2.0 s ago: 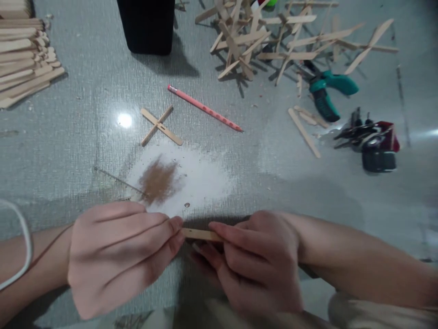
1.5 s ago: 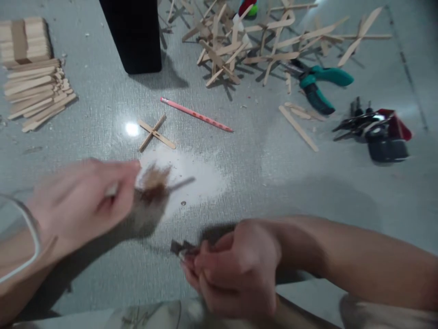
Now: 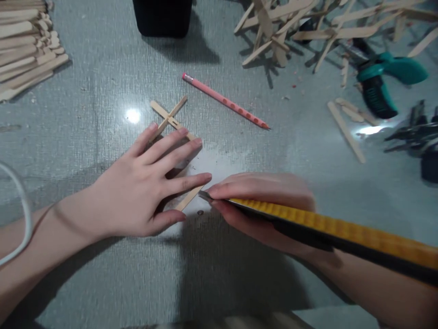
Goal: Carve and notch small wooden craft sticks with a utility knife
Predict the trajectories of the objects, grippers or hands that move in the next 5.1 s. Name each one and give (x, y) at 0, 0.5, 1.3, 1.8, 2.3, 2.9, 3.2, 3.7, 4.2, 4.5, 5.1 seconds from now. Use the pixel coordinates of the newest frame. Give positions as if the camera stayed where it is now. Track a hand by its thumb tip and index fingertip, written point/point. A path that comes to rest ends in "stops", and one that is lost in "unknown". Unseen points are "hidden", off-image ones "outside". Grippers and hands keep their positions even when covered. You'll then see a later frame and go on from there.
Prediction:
yellow and black utility knife: (322, 235) (306, 235) (289, 253) (285, 272) (278, 276) (283, 268) (273, 278) (285, 272) (279, 280) (282, 268) (283, 279)
right hand: (218, 200)/(214, 205) (210, 206)/(206, 210) (204, 208)/(197, 222) (200, 215)/(196, 233) (199, 221)/(210, 240) (201, 217)/(195, 234) (196, 217)/(209, 240) (202, 219)/(196, 229) (199, 219)/(206, 239) (205, 220)/(196, 236) (202, 223)/(199, 238)

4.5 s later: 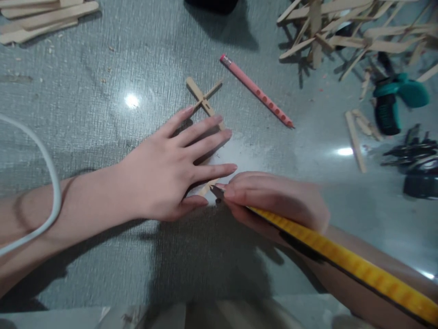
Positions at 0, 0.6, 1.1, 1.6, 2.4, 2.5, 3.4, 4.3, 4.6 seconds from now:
wooden craft stick: (206, 188) (206, 188) (214, 189) (220, 187) (230, 185) (228, 180) (225, 181) (217, 186) (217, 186)
yellow and black utility knife: (327, 251) (323, 262) (350, 221) (374, 217) (379, 208) (376, 200) (369, 197) (376, 217) (378, 217)
left hand: (208, 202)/(232, 171) (207, 202)/(232, 171) (208, 202)/(224, 165) (208, 189)/(207, 181) (212, 183)/(209, 182) (207, 180)/(208, 178) (207, 174)/(208, 176) (221, 194)/(224, 176) (219, 195)/(221, 175)
right hand: (230, 206)/(225, 219) (227, 208)/(223, 223) (248, 193)/(248, 194) (254, 189)/(256, 197) (257, 186)/(255, 187) (258, 177)/(259, 179) (256, 176)/(256, 180) (248, 192)/(245, 199) (248, 194)/(246, 200)

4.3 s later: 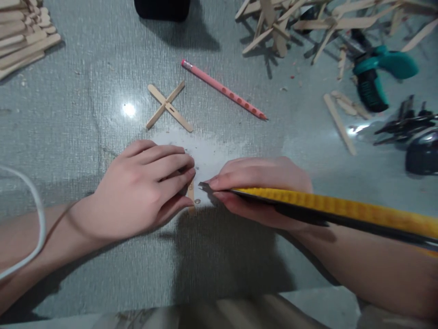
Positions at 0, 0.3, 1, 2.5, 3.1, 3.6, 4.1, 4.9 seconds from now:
wooden craft stick: (191, 189) (191, 189) (191, 194) (194, 189) (193, 182) (190, 176) (171, 169) (191, 182)
yellow and black utility knife: (320, 208) (322, 208) (315, 206) (313, 200) (304, 196) (305, 197) (309, 196) (308, 212)
left hand: (195, 197)/(197, 178) (194, 197)/(194, 177) (185, 184)/(188, 183) (181, 200)/(183, 196) (183, 200)/(175, 208) (179, 197)/(183, 194) (166, 164)/(181, 156) (183, 177)/(180, 185)
right hand: (216, 193)/(209, 200) (214, 195)/(210, 201) (216, 194)/(210, 203) (222, 186)/(216, 189) (223, 182)/(215, 191) (223, 184)/(215, 189) (222, 184)/(214, 186) (210, 191)/(202, 197)

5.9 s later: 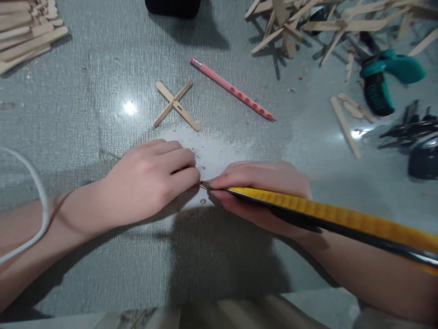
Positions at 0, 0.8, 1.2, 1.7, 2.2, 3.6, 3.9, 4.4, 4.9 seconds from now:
wooden craft stick: (202, 185) (201, 184) (202, 188) (203, 192) (203, 192) (213, 202) (216, 202) (209, 185) (202, 169)
yellow and black utility knife: (320, 216) (331, 214) (337, 213) (329, 207) (333, 207) (339, 154) (334, 155) (349, 145) (327, 150)
left hand: (197, 181)/(189, 180) (196, 183)/(188, 184) (195, 186)/(187, 187) (200, 187)/(181, 203) (197, 190)/(182, 200) (196, 201)/(187, 204) (198, 195)/(179, 204) (200, 187)/(187, 187) (199, 187)/(190, 170)

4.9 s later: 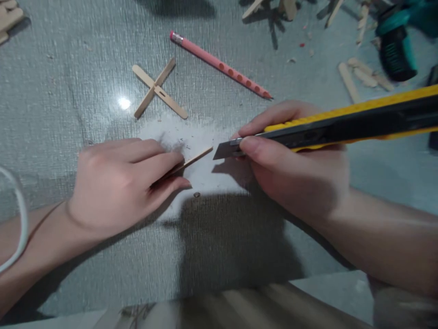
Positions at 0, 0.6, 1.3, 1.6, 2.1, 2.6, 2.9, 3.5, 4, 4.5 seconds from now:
wooden craft stick: (190, 162) (189, 155) (181, 169) (178, 171) (178, 172) (180, 173) (181, 172) stops
yellow and black utility knife: (328, 127) (311, 154) (289, 185) (285, 192) (280, 216) (276, 201) (280, 219) (289, 224) (289, 192) (294, 184)
left hand: (188, 181)/(179, 164) (177, 174)/(192, 154) (180, 176)/(189, 155) (176, 174)/(192, 154) (180, 176)/(191, 155) (183, 181)/(194, 156) (186, 182)/(193, 155) (185, 176)/(194, 155) (186, 179)/(194, 153) (183, 179)/(192, 154)
right hand: (232, 143)/(237, 139) (217, 161)/(218, 155) (191, 180)/(177, 181) (187, 179)/(172, 188) (189, 185)/(173, 196) (188, 185)/(178, 191) (192, 182)/(181, 193) (194, 187)/(182, 199) (194, 181)/(188, 188) (194, 174)/(189, 178)

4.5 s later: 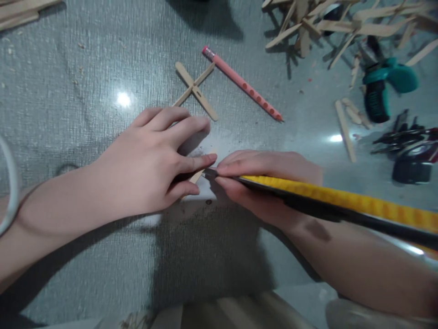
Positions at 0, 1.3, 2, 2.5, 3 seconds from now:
wooden craft stick: (198, 175) hidden (214, 162) (208, 177) (207, 179)
yellow and black utility knife: (325, 201) (346, 186) (350, 194) (346, 205) (339, 205)
right hand: (216, 181)/(213, 185) (236, 177)/(233, 180) (241, 181)/(241, 181) (230, 192)/(228, 192) (230, 193)/(225, 195)

